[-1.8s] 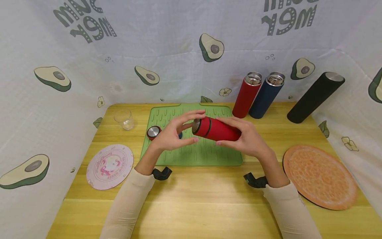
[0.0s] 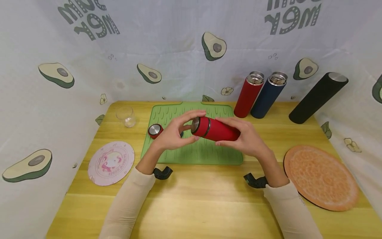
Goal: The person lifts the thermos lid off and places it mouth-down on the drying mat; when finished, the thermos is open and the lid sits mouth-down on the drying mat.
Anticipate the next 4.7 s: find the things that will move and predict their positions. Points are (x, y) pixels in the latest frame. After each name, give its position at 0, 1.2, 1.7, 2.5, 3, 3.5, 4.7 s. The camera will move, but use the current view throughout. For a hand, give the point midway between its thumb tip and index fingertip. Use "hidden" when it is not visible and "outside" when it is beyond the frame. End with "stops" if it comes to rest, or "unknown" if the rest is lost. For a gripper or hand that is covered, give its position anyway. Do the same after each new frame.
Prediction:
red thermos body: (229, 133) (230, 133) (229, 131) (262, 111) (289, 102) (288, 98) (287, 96)
red lid with steel top: (201, 126) (202, 127) (199, 123) (192, 119) (194, 125) (196, 130) (196, 131)
left hand: (209, 126) (207, 127) (205, 119) (203, 118) (204, 124) (206, 128) (207, 130)
right hand: (224, 133) (225, 134) (226, 131) (271, 106) (306, 94) (303, 89) (303, 89)

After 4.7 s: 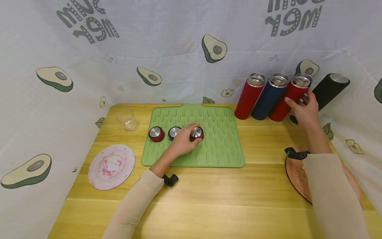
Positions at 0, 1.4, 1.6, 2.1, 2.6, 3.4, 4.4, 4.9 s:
black thermos body: (319, 99) (315, 103) (314, 103) (307, 112) (278, 123) (245, 136) (241, 141) (241, 132)
black lid with steel top: (337, 82) (336, 82) (336, 83) (323, 89) (279, 97) (226, 117) (214, 126) (211, 120)
left hand: (207, 132) (217, 129) (219, 128) (224, 128) (228, 127) (234, 122) (226, 127) (221, 119)
right hand: (305, 90) (331, 96) (330, 96) (321, 104) (286, 112) (245, 130) (237, 139) (235, 129)

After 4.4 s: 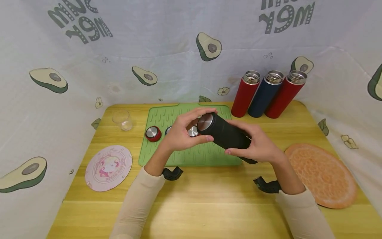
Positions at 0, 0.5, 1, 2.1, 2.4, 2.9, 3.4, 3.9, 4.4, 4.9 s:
black thermos body: (234, 139) (234, 129) (235, 134) stops
left hand: (221, 125) (217, 117) (215, 127) (215, 127) (215, 125) (214, 117) (214, 125) (214, 122) stops
right hand: (233, 137) (231, 127) (231, 133) (232, 132) stops

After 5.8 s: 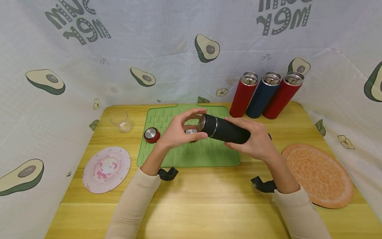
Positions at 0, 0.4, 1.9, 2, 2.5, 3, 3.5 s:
black thermos body: (236, 133) (235, 135) (261, 115) (268, 112) (303, 102) (308, 98) (303, 98)
black lid with steel top: (207, 125) (207, 130) (207, 121) (208, 122) (212, 127) (213, 132) (214, 134)
left hand: (213, 123) (215, 132) (215, 121) (217, 121) (223, 127) (224, 131) (225, 134)
right hand: (233, 133) (233, 135) (267, 115) (273, 112) (314, 97) (321, 90) (316, 90)

